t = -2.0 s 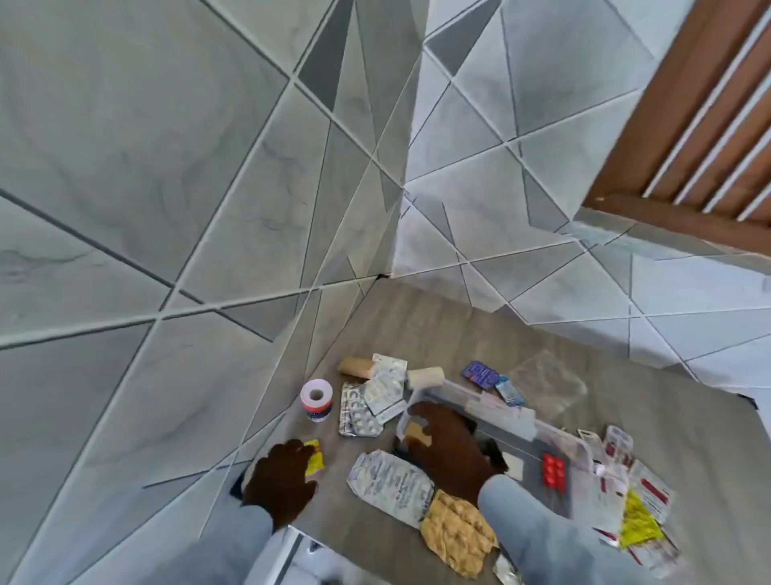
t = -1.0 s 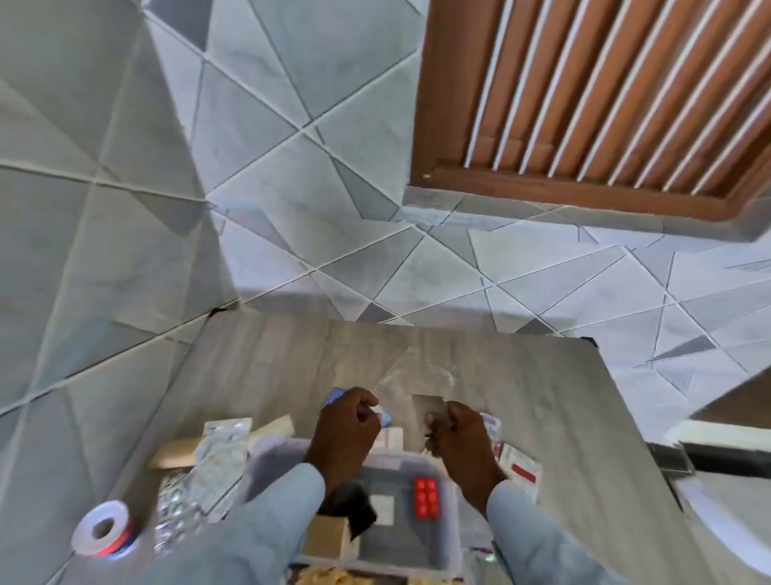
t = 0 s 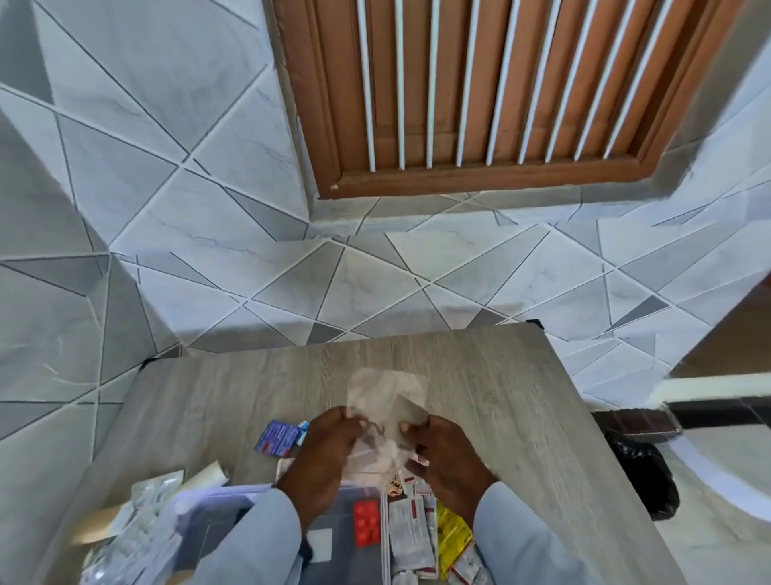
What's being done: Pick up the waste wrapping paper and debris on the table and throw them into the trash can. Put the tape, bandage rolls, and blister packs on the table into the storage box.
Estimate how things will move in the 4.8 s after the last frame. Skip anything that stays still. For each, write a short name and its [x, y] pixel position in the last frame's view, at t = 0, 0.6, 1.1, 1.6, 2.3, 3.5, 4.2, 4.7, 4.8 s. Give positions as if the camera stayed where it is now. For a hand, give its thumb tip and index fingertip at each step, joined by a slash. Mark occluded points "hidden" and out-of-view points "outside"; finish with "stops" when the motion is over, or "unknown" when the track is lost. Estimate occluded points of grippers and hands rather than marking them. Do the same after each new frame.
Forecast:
small yellow wrapper piece: [410, 415] outside outside outside outside [625, 455] hidden hidden hidden
clear plastic bag: [381, 422] [575, 570] outside outside [719, 450] hidden hidden hidden hidden
left hand: [366, 432]/[376, 425] outside outside outside [748, 446]/[755, 438] [614, 462]/[611, 457] [685, 365]/[674, 354] outside unknown
right hand: [398, 428]/[394, 424] outside outside outside outside [641, 466]/[641, 465] [665, 360]/[656, 357] outside outside

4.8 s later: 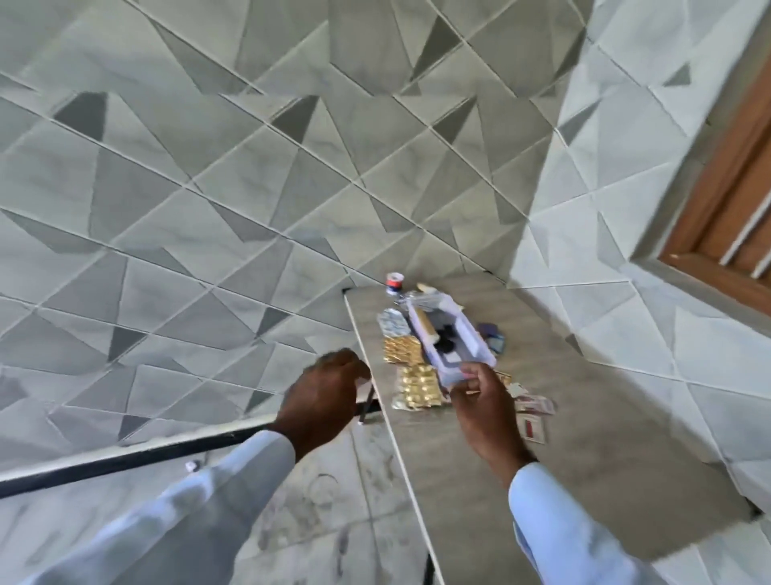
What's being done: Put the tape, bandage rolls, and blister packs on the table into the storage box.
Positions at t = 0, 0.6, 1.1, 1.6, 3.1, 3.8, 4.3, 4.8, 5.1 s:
red, white and blue tape roll: [394, 283] [394, 283] [394, 283] [393, 278] [436, 316] stops
small tan bandage roll: hidden [424, 289] [424, 289] [424, 289] hidden [432, 293] [447, 290] [442, 323] [442, 332]
cream bandage roll: hidden hidden hidden [452, 309] [452, 309] [447, 305] [478, 277] [446, 324] [446, 330]
left hand: [348, 385]/[371, 374] [315, 283]/[330, 279] [345, 260]/[354, 254] [376, 265]/[387, 258] [429, 286]/[439, 284] [425, 281]/[433, 283] [444, 276]/[459, 272] [440, 304]/[456, 304] [420, 317]/[425, 311]
right hand: [457, 390]/[455, 371] [385, 299]/[389, 291] [384, 283]/[388, 283] [398, 287]/[402, 287] [431, 292]/[442, 303] [439, 298]/[458, 307] [472, 270]/[471, 281] [445, 304]/[455, 326] [438, 312]/[453, 333]

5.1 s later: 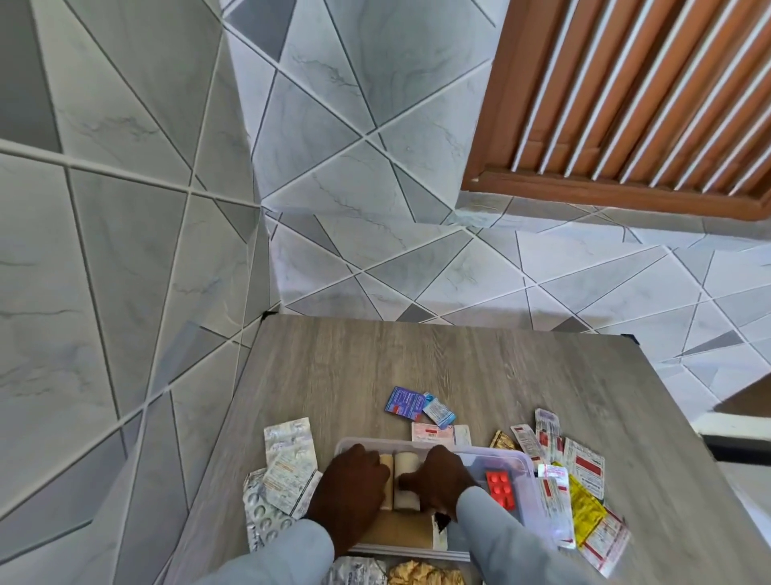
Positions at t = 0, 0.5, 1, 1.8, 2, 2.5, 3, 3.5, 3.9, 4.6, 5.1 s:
large silver foil pill strip: [357, 572] [357, 572] [357, 572] outside outside outside [439, 474] [464, 465] [525, 500] stops
crinkled gold foil pill strip: [425, 574] [425, 574] [425, 574] outside outside outside [486, 497] [471, 507] [488, 510] [486, 499] [486, 499]
gold blister pack stack: outside outside outside outside outside outside outside outside outside outside [554, 561]
left hand: [371, 525]/[369, 508] [377, 482]/[385, 471] [330, 559]/[326, 558] outside outside outside [452, 495]/[449, 463] [447, 501]/[443, 459] [480, 506]/[468, 490] outside/[487, 576] outside/[527, 571]
right hand: [388, 482]/[416, 469] [403, 473]/[420, 480] outside/[468, 570] outside/[444, 579] outside/[437, 574] outside [508, 488]/[519, 457] [506, 497]/[496, 470] [545, 511]/[539, 491] outside [600, 574]/[591, 536]

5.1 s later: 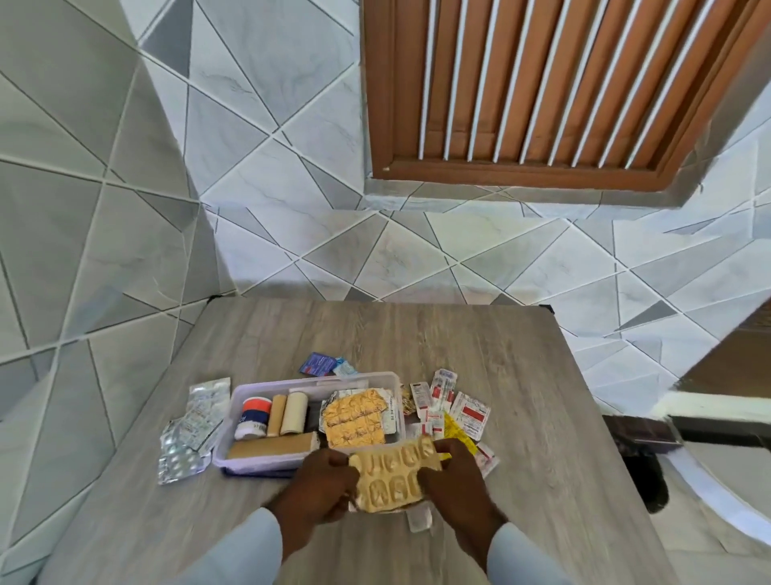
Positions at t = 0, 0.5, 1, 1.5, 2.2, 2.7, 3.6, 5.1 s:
gold blister pack stack: [394, 474] [357, 420] [359, 429] [359, 429] [359, 429] [359, 429] hidden hidden
bunch of yellow and white blister packs: [451, 431] [451, 431] [451, 431] [446, 445] [460, 429] [373, 396] [370, 429] [341, 435]
bunch of white and red blister packs: [470, 415] [470, 415] [470, 415] [470, 415] [470, 415] [470, 415] [461, 413] [457, 403]
left hand: [354, 484]/[356, 474] [320, 412]/[322, 395] [415, 479]/[413, 486] [431, 426]/[441, 392] [449, 413]/[451, 392] [370, 386]/[360, 357] [373, 413]/[367, 389] [449, 400]/[458, 390]
right hand: [418, 478]/[423, 452] [386, 413]/[404, 384] [443, 441]/[474, 411] [458, 451]/[476, 421] [480, 437]/[480, 432] [383, 395]/[387, 383] [466, 426]/[465, 418] [463, 396]/[455, 387]

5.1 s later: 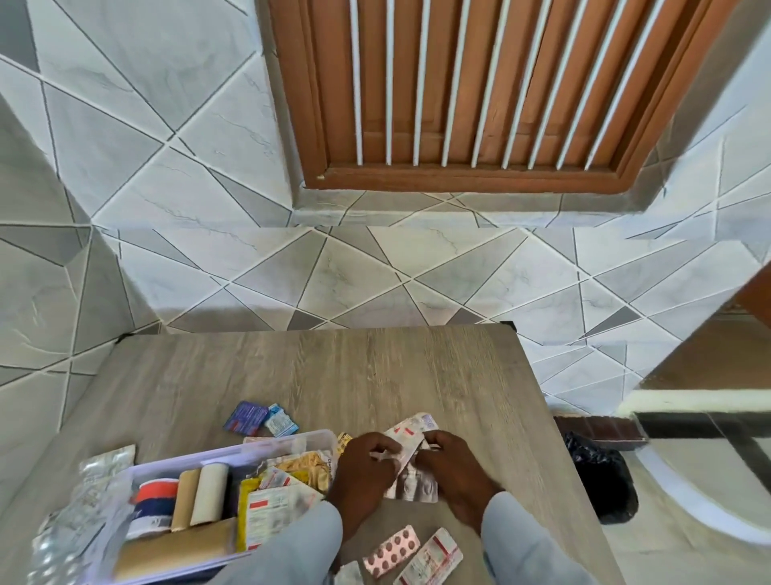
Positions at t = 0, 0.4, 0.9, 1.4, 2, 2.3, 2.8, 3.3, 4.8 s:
bunch of white and red blister packs: [407, 461] [295, 477] [299, 504] [289, 515] [289, 515] [289, 515] [289, 515] [289, 515] hidden
small silver and red blister strip: [419, 426] [419, 426] [419, 426] [419, 426] [389, 450] [363, 422] [354, 439] [323, 404] hidden
small gold sachet: [345, 443] [345, 443] [345, 443] [345, 443] [345, 443] [345, 443] [325, 431] [303, 418] [278, 455]
blue medicine packets: [259, 420] [259, 420] [259, 420] [259, 420] [274, 421] [287, 422] [293, 429] [278, 408] [256, 475]
pale pink medicine pack: hidden hidden hidden hidden hidden hidden hidden [265, 433] [242, 523]
left hand: [394, 465]/[404, 452] [273, 481]/[280, 449] [271, 503]/[294, 479] [305, 453]/[309, 441] [280, 439]/[263, 400] [287, 434]/[272, 407] [275, 438]/[282, 403] [262, 434]/[263, 407] [220, 536]/[245, 475]
right hand: [411, 459]/[401, 448] [294, 488]/[296, 474] [314, 508]/[308, 492] [345, 454]/[336, 443] [409, 446]/[397, 422] [370, 435]/[377, 437] [345, 457]/[355, 449] [309, 417]/[310, 414] [274, 516]/[283, 475]

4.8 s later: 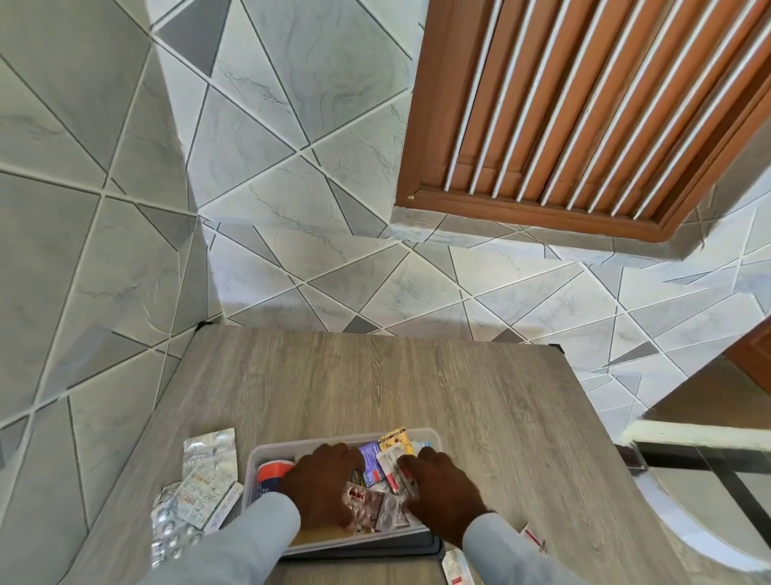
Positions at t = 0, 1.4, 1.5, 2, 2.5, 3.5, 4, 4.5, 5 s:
pale pink medicine pack: [366, 504] [392, 508] [392, 508] [392, 508] [392, 508] [392, 508] [392, 508] [392, 508] hidden
pink pill blister pack: [490, 537] [490, 537] [490, 537] [490, 537] [474, 572] outside outside outside [340, 482]
narrow white blister strip: [457, 568] [457, 568] [457, 568] outside [421, 579] outside outside [379, 571] [318, 462]
white blister strip with red stripe: [532, 538] [517, 566] [519, 559] [512, 565] [492, 573] outside [446, 574] [442, 560] [359, 455]
left hand: [354, 513]/[365, 461] [508, 535]/[496, 517] outside/[512, 542] outside/[477, 563] [430, 584]/[438, 584] outside outside outside/[405, 572] [321, 487]/[319, 455]
right hand: [403, 498]/[402, 462] [519, 545]/[530, 500] [521, 576]/[527, 512] [531, 562]/[520, 537] [497, 557]/[462, 529] [486, 569]/[451, 546] outside/[443, 550] outside/[440, 569] [343, 482]/[353, 454]

